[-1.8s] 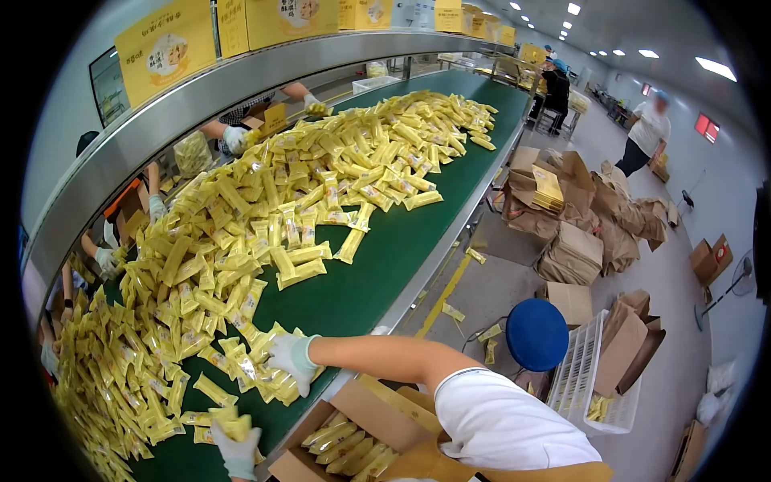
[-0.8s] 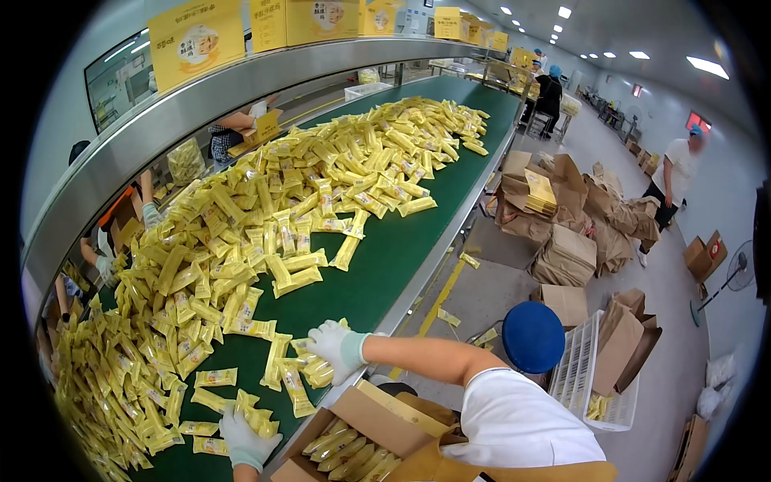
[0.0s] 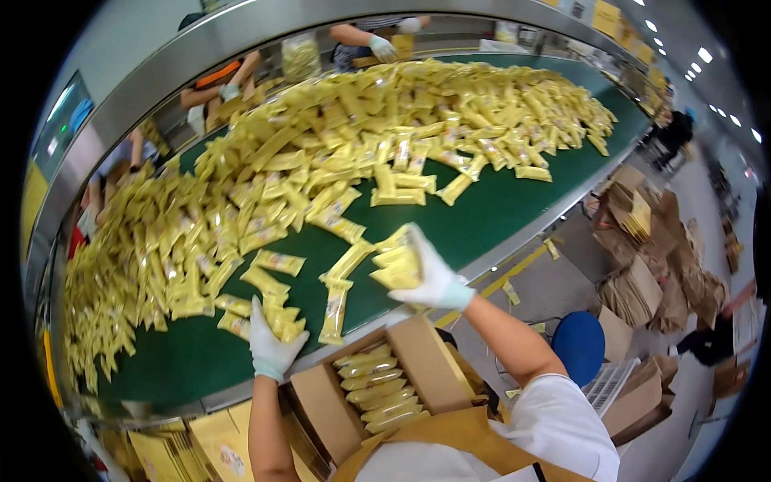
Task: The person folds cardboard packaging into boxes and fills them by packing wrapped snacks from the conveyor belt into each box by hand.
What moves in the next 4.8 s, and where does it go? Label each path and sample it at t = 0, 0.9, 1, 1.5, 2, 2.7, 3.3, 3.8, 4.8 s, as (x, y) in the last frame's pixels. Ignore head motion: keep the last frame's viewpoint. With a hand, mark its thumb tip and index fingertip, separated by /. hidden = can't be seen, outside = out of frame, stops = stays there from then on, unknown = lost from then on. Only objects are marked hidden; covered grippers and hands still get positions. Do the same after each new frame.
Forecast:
bunch of yellow wrapped snacks: (396, 260) (378, 408) (382, 416) (385, 432) (385, 431) (388, 404) stops
bunch of yellow wrapped snacks: (282, 318) (316, 377) (338, 375) (387, 372) (369, 374) (365, 367) stops
left hand: (302, 337)/(253, 299) (315, 390)/(310, 344) (355, 411)/(325, 337) (400, 389)/(367, 338) (377, 370)/(376, 341) (252, 292)/(228, 273) (319, 317)/(307, 283) (281, 287)/(261, 267) (305, 302)/(292, 278)
right hand: (394, 294)/(415, 225) (396, 422)/(366, 394) (404, 427)/(380, 407) (409, 438)/(375, 414) (414, 442)/(392, 417) (339, 269)/(330, 238) (337, 299)/(329, 270) (369, 328)/(351, 280) (401, 265)/(395, 247)

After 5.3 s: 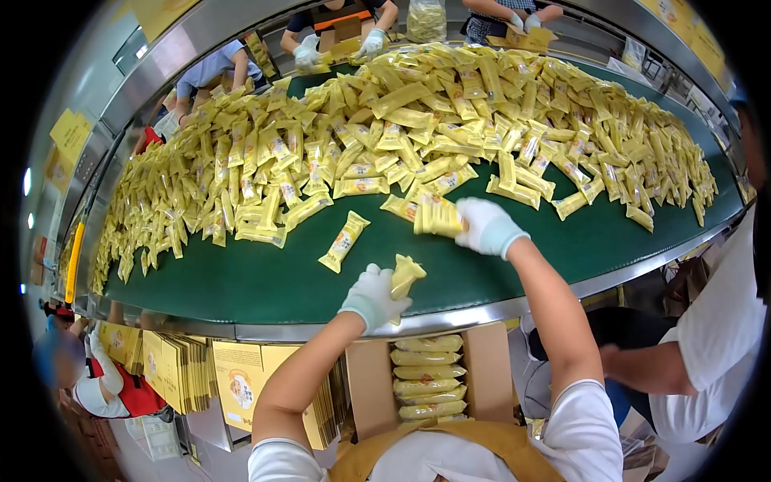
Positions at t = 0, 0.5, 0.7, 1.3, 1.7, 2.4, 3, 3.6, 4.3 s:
yellow cardboard box: (429, 381) (429, 381) (429, 381) (429, 381) (429, 381) (429, 381) (429, 381) (442, 322) outside
bunch of yellow wrapped snacks: (441, 218) (449, 208) (471, 241) (468, 250) (432, 391) (428, 446) (435, 457) hidden hidden
bunch of yellow wrapped snacks: (404, 277) (362, 258) (371, 268) (377, 286) (337, 275) (429, 370) (437, 397) hidden hidden
left hand: (406, 303)/(389, 279) (351, 275)/(345, 261) (372, 288)/(356, 263) (373, 307)/(364, 269) (346, 296)/(317, 257) (435, 408)/(454, 377) (444, 430)/(439, 378) (427, 397)/(384, 349) (197, 20)/(183, 0)
right hand: (458, 235)/(461, 219) (467, 216)/(467, 209) (489, 249)/(485, 228) (472, 275)/(478, 226) (457, 406)/(438, 345) (443, 447)/(443, 431) (450, 351)/(467, 343) (506, 307)/(519, 318) outside

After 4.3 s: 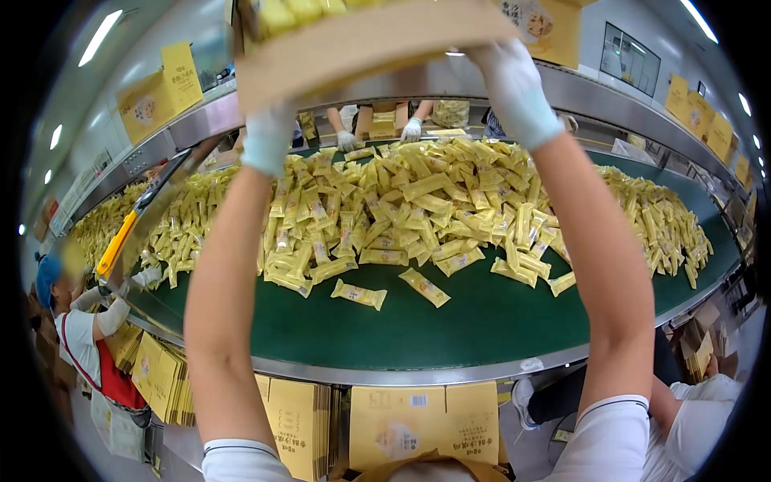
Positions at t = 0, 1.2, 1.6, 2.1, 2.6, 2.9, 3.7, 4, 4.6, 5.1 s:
yellow cardboard box: (367, 42) (420, 23) stops
yellow cardboard box: (424, 427) (426, 428) (434, 437) (482, 455) (474, 458) (429, 448) (433, 444) (445, 439) (430, 413) (427, 431)
left hand: (298, 90)/(286, 65) (381, 414)/(345, 398) (355, 423)/(353, 400) outside outside (402, 467)/(384, 469) (410, 442)/(411, 409) (432, 469)/(438, 429) (408, 453)/(400, 388) (392, 436)/(387, 426)
right hand: (473, 57)/(455, 32) (482, 405)/(503, 394) (520, 408)/(521, 396) (554, 408)/(562, 385) (535, 429)/(546, 405) (487, 445)/(487, 423) (458, 475)/(465, 410) (450, 448)/(484, 382) (491, 400)/(490, 382) (462, 437)/(476, 395)

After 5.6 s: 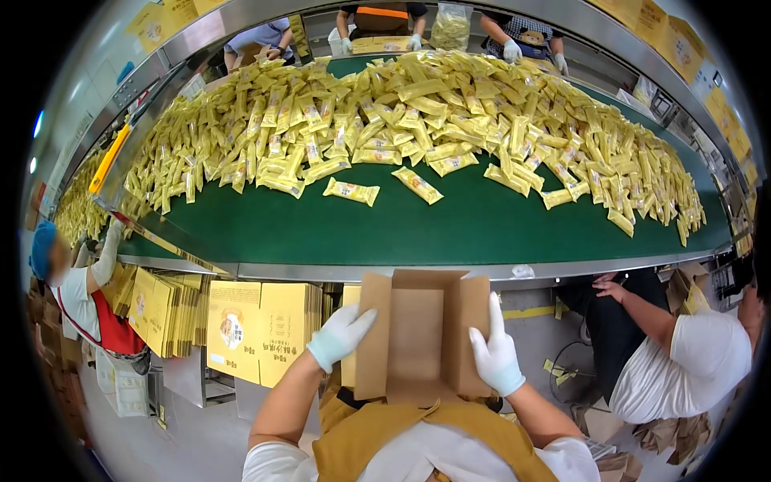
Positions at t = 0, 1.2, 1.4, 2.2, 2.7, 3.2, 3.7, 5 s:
bunch of yellow wrapped snacks: hidden hidden hidden (491, 212) (439, 212) (491, 236) (457, 226) (471, 213)
bunch of yellow wrapped snacks: hidden hidden hidden (350, 198) (394, 225) (388, 234) (319, 223) (400, 222)
left hand: (374, 314)/(377, 318) (388, 169)/(370, 151) (428, 194)/(416, 174) (356, 218)/(347, 206) (384, 245)/(384, 222) (383, 250)/(377, 231) (329, 227)/(307, 230) (402, 253)/(390, 206)
right hand: (474, 333)/(497, 295) (466, 160)/(481, 152) (455, 188)/(460, 168) (491, 230)/(493, 202) (448, 227)/(449, 208) (493, 246)/(503, 238) (460, 250)/(472, 234) (466, 236)/(480, 210)

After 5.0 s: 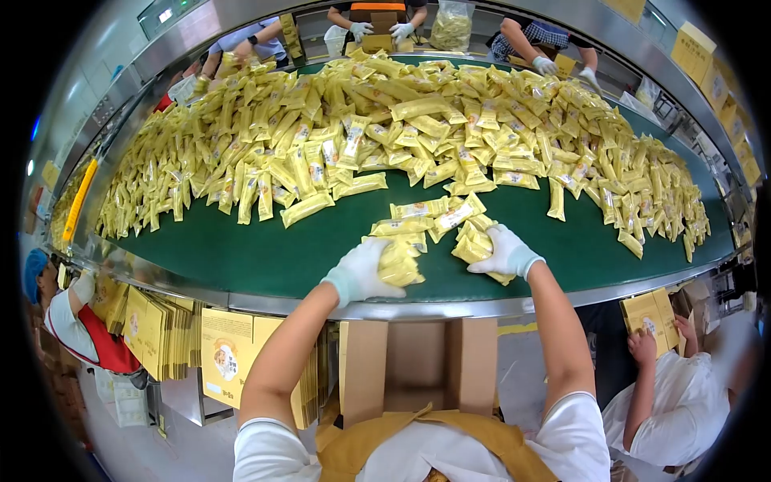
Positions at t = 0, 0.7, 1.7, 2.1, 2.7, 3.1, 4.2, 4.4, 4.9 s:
bunch of yellow wrapped snacks: (477, 246) (468, 273) hidden hidden (416, 391) stops
bunch of yellow wrapped snacks: (399, 261) (410, 269) (450, 372) (434, 351) (418, 344) stops
bunch of yellow wrapped snacks: hidden hidden hidden hidden hidden hidden (494, 253) (441, 287) (444, 219)
bunch of yellow wrapped snacks: hidden hidden hidden hidden hidden hidden (338, 239) (344, 236) (400, 271)
left hand: (400, 295)/(387, 240) (407, 299)/(405, 235) (442, 389)/(459, 331) (424, 355)/(444, 323) (357, 274)/(380, 268) (346, 171)/(317, 151) (349, 246)/(326, 231) (356, 244)/(331, 231) (393, 280)/(403, 260)
right hand: (471, 272)/(487, 239) (468, 303)/(483, 246) (403, 405)/(386, 382) (412, 396)/(404, 376) (502, 259)/(487, 251) (453, 185)/(471, 170) (496, 268)/(499, 249) (454, 292)/(442, 276) (435, 231)/(455, 224)

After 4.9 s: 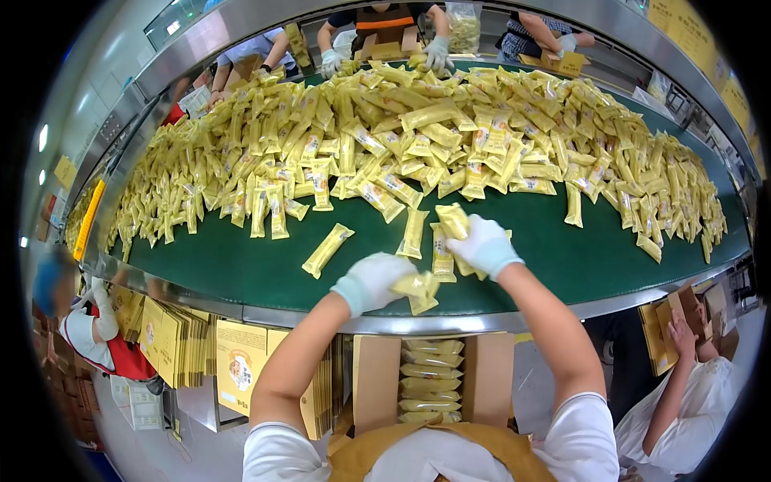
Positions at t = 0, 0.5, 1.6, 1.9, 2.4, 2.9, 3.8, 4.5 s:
bunch of yellow wrapped snacks: (458, 231) (462, 258) (470, 267) (479, 283) (501, 268) (422, 409) (420, 415) (433, 401)
bunch of yellow wrapped snacks: (413, 286) (396, 282) (437, 233) (423, 270) (409, 278) (388, 330) (435, 354) (434, 374)
left hand: (406, 295)/(416, 274) (388, 290)/(389, 265) (457, 255)/(424, 229) (427, 303)/(417, 239) (414, 310)/(401, 247) (404, 364)/(396, 290) (424, 396)/(458, 349) (403, 188)/(379, 163)
right hand: (448, 244)/(469, 235) (466, 275)/(467, 248) (474, 295)/(477, 253) (480, 309)/(487, 254) (489, 291)/(507, 235) (440, 422)/(415, 390) (434, 424)/(415, 403) (469, 176)/(500, 153)

